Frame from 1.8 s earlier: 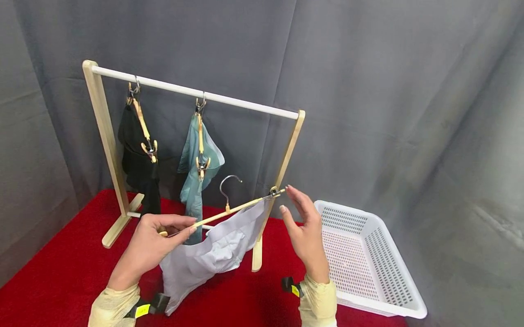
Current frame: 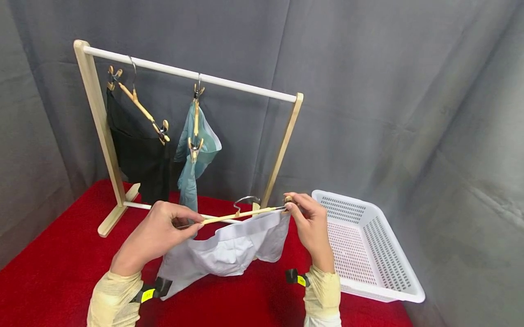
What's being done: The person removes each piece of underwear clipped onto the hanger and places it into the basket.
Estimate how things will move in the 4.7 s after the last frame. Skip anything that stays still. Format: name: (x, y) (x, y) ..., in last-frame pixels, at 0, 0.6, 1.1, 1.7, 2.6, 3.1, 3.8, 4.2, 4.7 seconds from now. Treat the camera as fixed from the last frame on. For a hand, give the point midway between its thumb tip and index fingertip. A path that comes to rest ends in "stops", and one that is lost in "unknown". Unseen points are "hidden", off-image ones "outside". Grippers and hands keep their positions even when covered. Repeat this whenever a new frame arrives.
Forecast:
light gray underwear: (226, 251) (225, 252) (228, 255) (227, 262) stops
wooden clip hanger: (237, 215) (238, 216) (240, 216) (242, 214) (242, 212) (247, 214) (248, 216) stops
left hand: (207, 221) (209, 221) (211, 221) (214, 220) (215, 217) (219, 219) (221, 219) stops
right hand: (286, 198) (285, 200) (286, 200) (287, 198) (287, 195) (284, 195) (260, 208) (251, 214) (251, 217)

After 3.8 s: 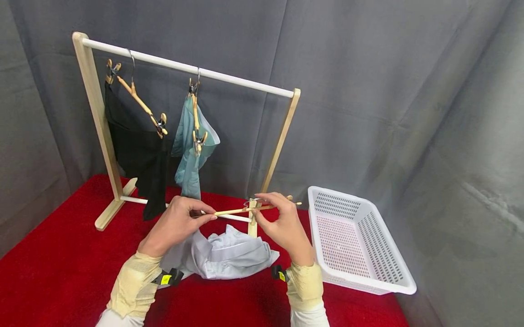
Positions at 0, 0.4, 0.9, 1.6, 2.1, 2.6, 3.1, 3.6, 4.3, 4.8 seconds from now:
wooden clip hanger: (246, 210) (246, 211) (248, 212) (254, 208) (255, 208) stops
right hand: (257, 202) (248, 209) (248, 211) (258, 207) stops

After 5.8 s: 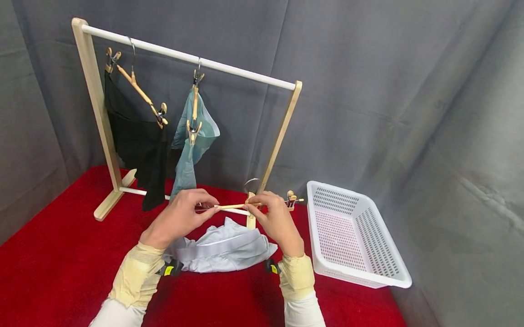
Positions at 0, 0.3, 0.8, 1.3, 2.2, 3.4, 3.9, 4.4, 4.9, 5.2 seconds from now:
light gray underwear: (223, 249) (223, 249) (223, 249) (223, 249) (213, 249) (209, 247) (213, 243) (223, 243) (249, 230) (261, 218)
wooden clip hanger: (247, 205) (245, 206) (242, 204) (232, 195) (231, 195) (230, 194) (230, 192) (229, 188) (231, 182) (232, 177)
left hand: (223, 208) (223, 211) (220, 207) (211, 201) (210, 201) (209, 200) (209, 198) stops
right hand: (248, 205) (246, 205) (243, 203) (230, 220) (214, 245) (224, 228) (224, 230) (235, 228) (256, 215) (270, 208)

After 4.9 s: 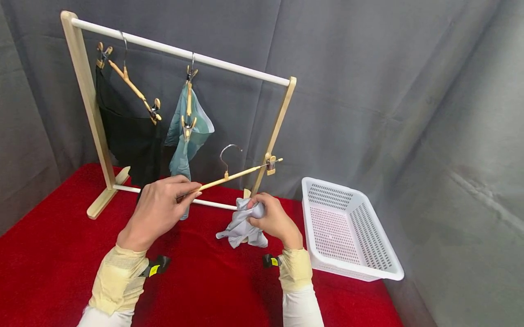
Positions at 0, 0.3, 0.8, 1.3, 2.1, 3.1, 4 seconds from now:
light gray underwear: (244, 225) (256, 214) (283, 204) (330, 201) (342, 239) (351, 253) (351, 253)
wooden clip hanger: (226, 179) (227, 174) (233, 164) (232, 155) (226, 157) (219, 160) (226, 151)
left hand: (205, 191) (205, 190) (214, 186) (214, 179) (209, 181) (203, 183) (211, 175)
right hand: (252, 211) (266, 204) (289, 197) (328, 197) (340, 227) (333, 220) (292, 117)

